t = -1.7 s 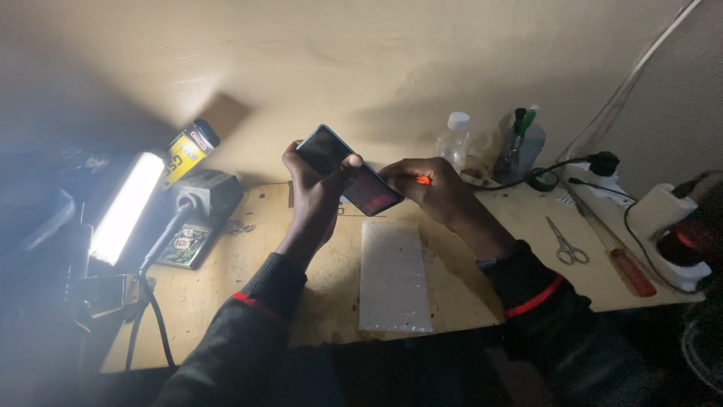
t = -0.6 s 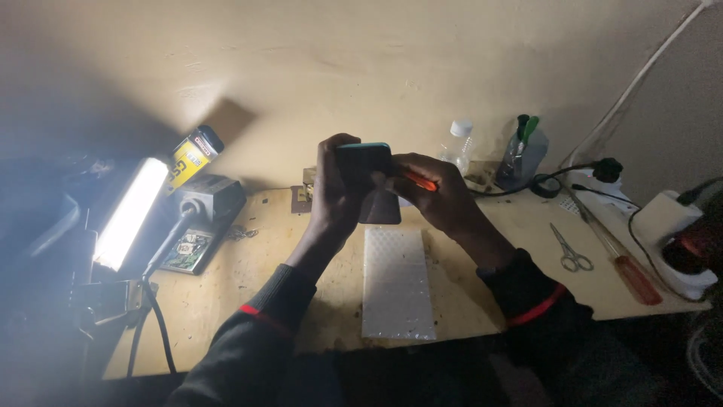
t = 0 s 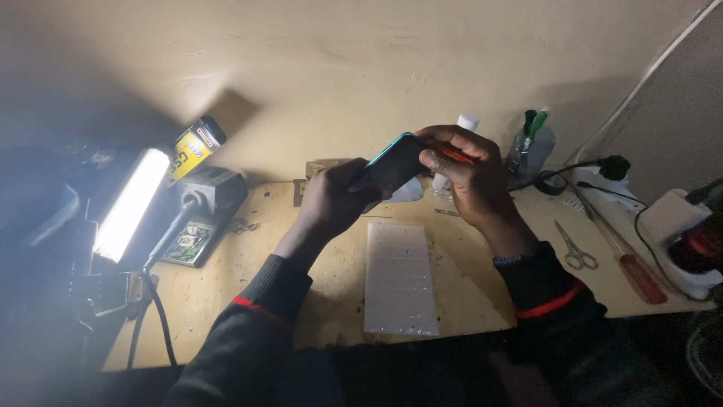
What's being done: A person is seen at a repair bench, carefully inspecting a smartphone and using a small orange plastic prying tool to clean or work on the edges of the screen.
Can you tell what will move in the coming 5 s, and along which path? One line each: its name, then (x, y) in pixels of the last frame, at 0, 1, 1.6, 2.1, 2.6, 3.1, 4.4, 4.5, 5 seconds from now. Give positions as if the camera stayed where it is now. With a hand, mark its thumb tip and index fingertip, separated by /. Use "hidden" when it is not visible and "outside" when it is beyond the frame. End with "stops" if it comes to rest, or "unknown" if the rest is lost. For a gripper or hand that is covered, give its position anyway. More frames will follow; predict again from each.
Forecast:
teal smartphone with black screen: (382, 172) (363, 182) (364, 182) (365, 184) (366, 184) (364, 184) (362, 185) (361, 185) (355, 184)
orange plastic prying tool: (452, 153) (424, 150) (419, 163) (415, 168) (419, 166) (421, 168) (423, 166) (422, 168) (417, 162)
left hand: (380, 193)/(374, 177) (368, 147)/(334, 141) (369, 153)/(335, 140) (364, 154)/(332, 142) (367, 152)/(336, 141) (365, 152)/(332, 141) (362, 151)/(328, 143) stops
right hand: (420, 153)/(422, 131) (407, 157)/(394, 156) (388, 177)/(399, 171) (389, 176)/(397, 178) (391, 179)/(401, 178) (391, 183)/(404, 182) (396, 181)/(406, 178) (400, 186)/(408, 180) (395, 173)/(405, 168)

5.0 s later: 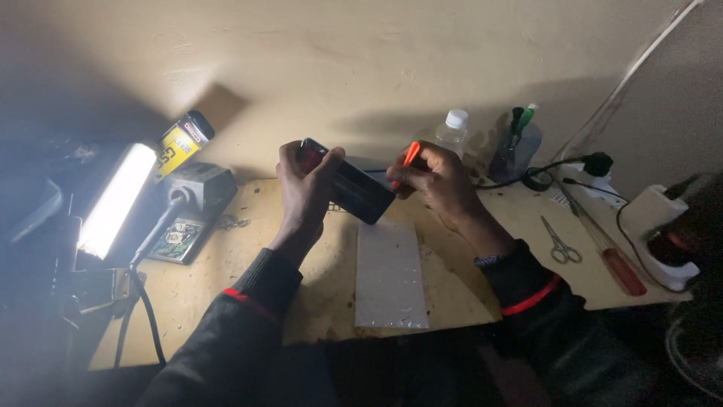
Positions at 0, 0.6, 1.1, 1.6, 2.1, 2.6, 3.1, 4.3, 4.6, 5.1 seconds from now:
teal smartphone with black screen: (347, 182) (347, 182) (344, 184) (345, 183) (349, 182) (342, 183) (336, 164) (363, 190) (373, 196) (374, 202)
left hand: (348, 148)/(316, 144) (343, 149)/(311, 144) (345, 151)/(312, 148) (343, 150)/(309, 145) (349, 148)/(312, 141) (342, 149)/(311, 146) (327, 131)/(302, 136) (387, 185)/(374, 141) (398, 192)/(378, 140) (395, 196)/(371, 146)
right hand: (386, 171)/(395, 166) (382, 172)/(389, 171) (386, 177)/(392, 174) (380, 174)/(388, 173) (380, 175)/(385, 177) (384, 174)/(389, 173) (387, 173)/(379, 164) (399, 155)/(403, 143) (395, 158)/(402, 147) (392, 162)/(399, 153)

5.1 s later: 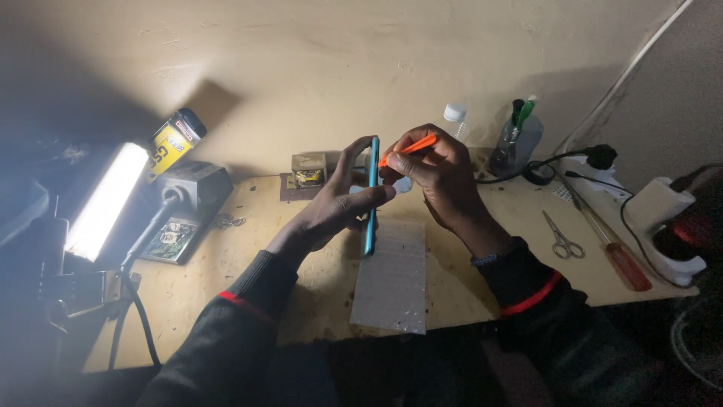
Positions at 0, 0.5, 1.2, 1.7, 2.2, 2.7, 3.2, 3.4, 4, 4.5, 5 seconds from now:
teal smartphone with black screen: (372, 197) (370, 200) (369, 203) (368, 203) (372, 206) (364, 204) (364, 203) (365, 204) (367, 205) (366, 208) (356, 208)
left hand: (393, 191)/(368, 140) (396, 189)/(375, 147) (391, 192)/(371, 150) (396, 197)/(377, 152) (391, 198)/(382, 160) (388, 195)/(383, 154) (383, 191)/(377, 154) (392, 197)/(385, 154) (384, 198)/(381, 159) (390, 206)/(389, 162) (377, 183)/(392, 180)
right hand: (389, 156)/(397, 147) (385, 162)/(391, 155) (383, 154)/(388, 148) (382, 152)/(387, 147) (393, 143)/(396, 139) (399, 143)/(407, 137) (395, 146)/(403, 140) stops

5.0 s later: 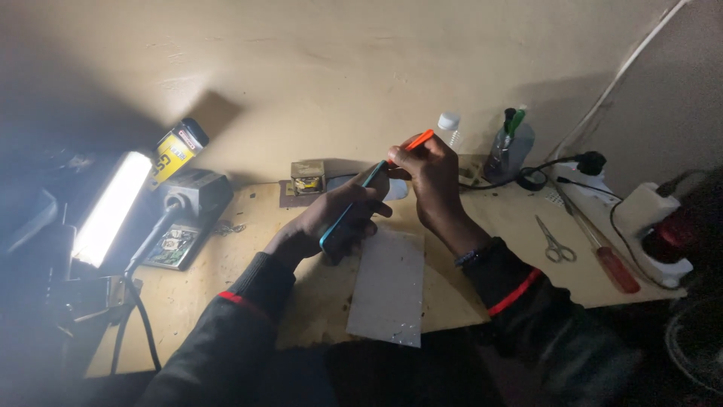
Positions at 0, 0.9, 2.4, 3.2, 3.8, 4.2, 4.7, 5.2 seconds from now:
teal smartphone with black screen: (354, 211) (348, 212) (345, 138) (326, 159) (330, 162) (330, 164) (327, 162) (320, 157)
orange plastic prying tool: (413, 144) (407, 164) (432, 148) (387, 191) (380, 198) (381, 198) (384, 202) (385, 194)
left hand: (373, 187)/(388, 185) (367, 192)/(380, 179) (316, 134)/(311, 128) (342, 145)/(276, 119) (373, 177)/(278, 119) (366, 182)/(282, 129) (352, 177)/(281, 129) (335, 165)/(284, 131)
right hand: (388, 148)/(400, 148) (385, 172)/(393, 168) (390, 155)/(397, 136) (368, 194)/(340, 171) (373, 203)/(358, 181) (368, 200)/(355, 183) (370, 206)/(349, 186) (372, 201)/(354, 183)

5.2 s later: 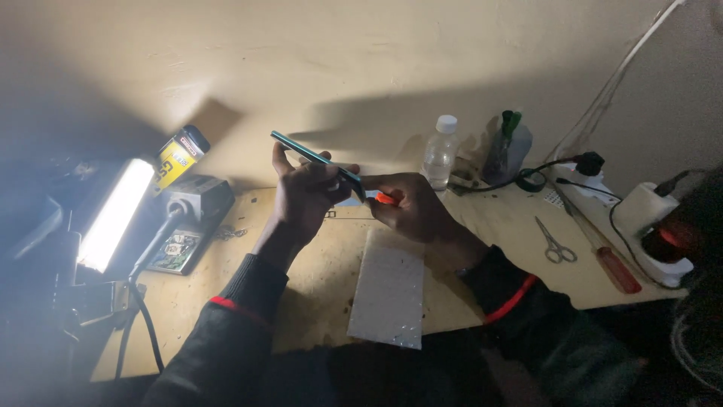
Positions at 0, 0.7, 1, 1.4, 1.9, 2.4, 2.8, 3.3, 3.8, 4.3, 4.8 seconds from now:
teal smartphone with black screen: (320, 162) (326, 165) (325, 166) (327, 164) (333, 168) (350, 169) (363, 175) (363, 176) (358, 183) (347, 186) (350, 192)
orange plastic prying tool: (384, 198) (370, 208) (374, 206) (392, 198) (383, 197) (414, 164) (418, 159) (419, 163) (421, 161) (413, 163) (413, 165)
left hand: (335, 170)/(284, 137) (338, 169)/(296, 138) (336, 176)/(285, 137) (350, 182)/(281, 127) (358, 189)/(287, 132) (361, 215)/(328, 126) (356, 225)/(346, 138) (357, 226)/(348, 139) (339, 221)/(362, 144) (336, 220)/(366, 148) (344, 227)/(369, 153)
right hand: (371, 204)/(354, 187) (364, 203)/(361, 186) (365, 206)/(359, 181) (372, 209)/(350, 180) (373, 208)/(348, 187) (383, 167)/(369, 149) (393, 171)/(376, 146) (404, 177)/(381, 152) (396, 169)/(380, 162) (386, 172)/(366, 156) (397, 182)/(372, 160)

